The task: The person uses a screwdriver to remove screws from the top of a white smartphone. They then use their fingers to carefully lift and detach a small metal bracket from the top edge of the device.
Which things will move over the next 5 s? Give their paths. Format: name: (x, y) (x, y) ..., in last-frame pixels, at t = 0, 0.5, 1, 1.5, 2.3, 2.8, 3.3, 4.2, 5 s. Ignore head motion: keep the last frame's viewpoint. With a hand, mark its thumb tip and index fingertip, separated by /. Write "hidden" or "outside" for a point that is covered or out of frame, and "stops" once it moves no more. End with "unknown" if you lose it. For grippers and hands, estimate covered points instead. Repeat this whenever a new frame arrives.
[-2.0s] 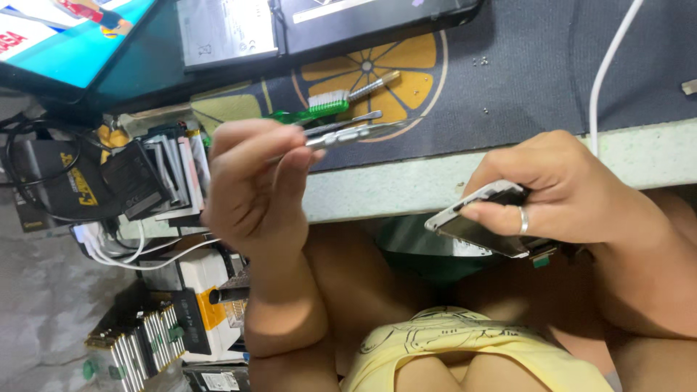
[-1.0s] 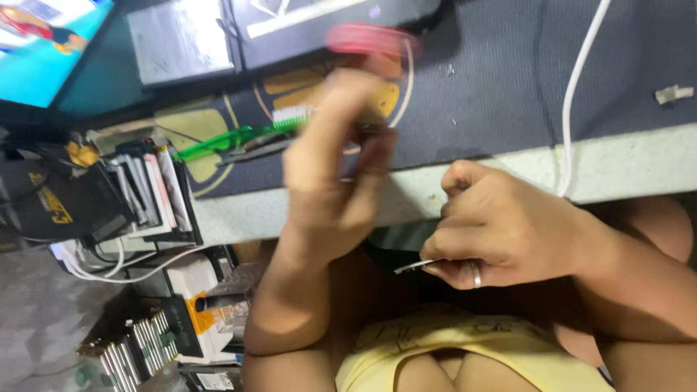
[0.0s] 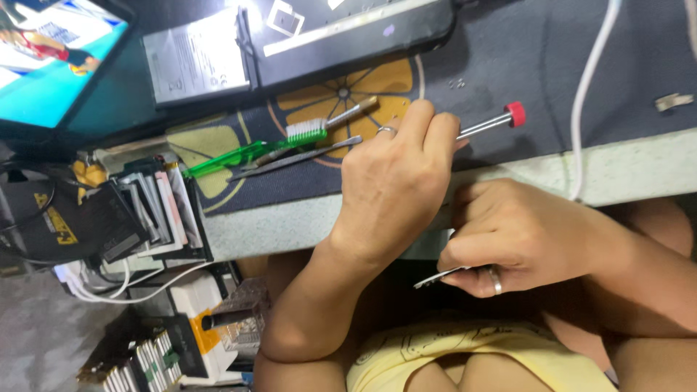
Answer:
silver screwdriver with red cap: (463, 133) (442, 149) (409, 135) (311, 141) (329, 157) (340, 161) (343, 160) (326, 153) (259, 151)
white smartphone screen assembly: (444, 275) (441, 273) (438, 271) (439, 267) (423, 262) (421, 256) (422, 257) (425, 258) (446, 220)
tiny screw: hidden hidden hidden (410, 139) (410, 139) (410, 139) (408, 141) (410, 140) (378, 149)
left hand: (459, 140)/(441, 141) (416, 156)/(424, 132) (414, 141)/(400, 137) (356, 150)/(333, 128) (359, 147)/(300, 146) (373, 150)/(313, 150) (375, 150)/(316, 152) (352, 142)/(285, 144) (248, 146)/(194, 128)
right hand: (451, 284)/(460, 274) (447, 281)/(459, 268) (446, 284)/(452, 271) (444, 275)/(453, 265) (436, 270)/(439, 260) (432, 266)/(439, 255) (433, 267)/(441, 256) (434, 264)/(444, 255) (427, 162)/(437, 163)

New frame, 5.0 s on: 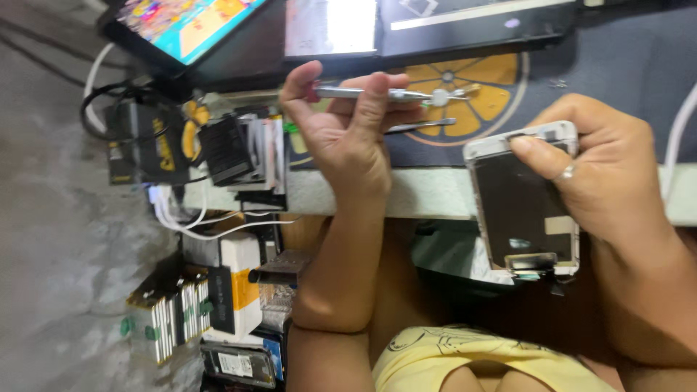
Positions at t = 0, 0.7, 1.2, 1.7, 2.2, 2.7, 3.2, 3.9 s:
silver screwdriver with red cap: (376, 95) (378, 96) (408, 97) (420, 107) (421, 107) (426, 107) (428, 108) (431, 117)
white smartphone screen assembly: (525, 203) (540, 199) (543, 199) (537, 200) stops
tiny screw: (500, 109) (472, 112) (506, 116) (521, 126) (517, 127) hidden hidden hidden
left hand: (374, 84)/(322, 61) (375, 87)/(324, 61) (427, 91)/(342, 45) (451, 102)/(354, 67) (450, 103)/(360, 66) (455, 104)/(365, 67) (457, 106)/(367, 70) (458, 117)/(368, 84)
right hand: (521, 143)/(529, 147) (537, 135)/(546, 135) (540, 129)/(548, 141) (532, 133)/(541, 146) stops

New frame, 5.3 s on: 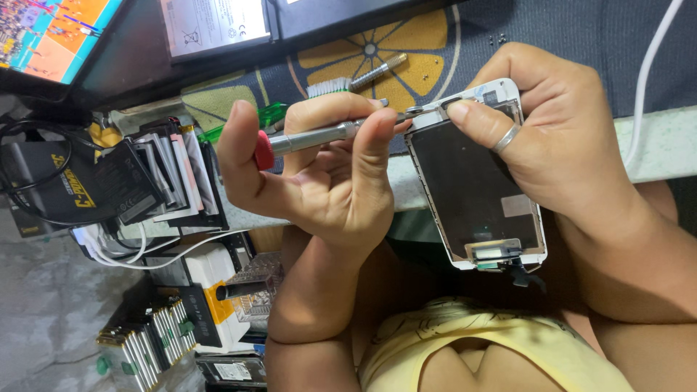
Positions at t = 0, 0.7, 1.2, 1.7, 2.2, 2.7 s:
silver screwdriver with red cap: (338, 132) (346, 143) (364, 156) (355, 169) (397, 174) (397, 176)
white smartphone screen assembly: (476, 179) (474, 179) (474, 179) (479, 187) (482, 200) (483, 200)
left hand: (381, 121)/(245, 119) (395, 130)/(264, 133) (424, 131)/(318, 161) (435, 138)/(399, 142) (434, 169)/(437, 166) (449, 189)/(455, 188)
right hand: (456, 110)/(470, 121) (454, 113)/(467, 118) (451, 112)/(466, 118) (448, 114)/(453, 115) (457, 114)/(448, 104) (452, 118)/(449, 111)

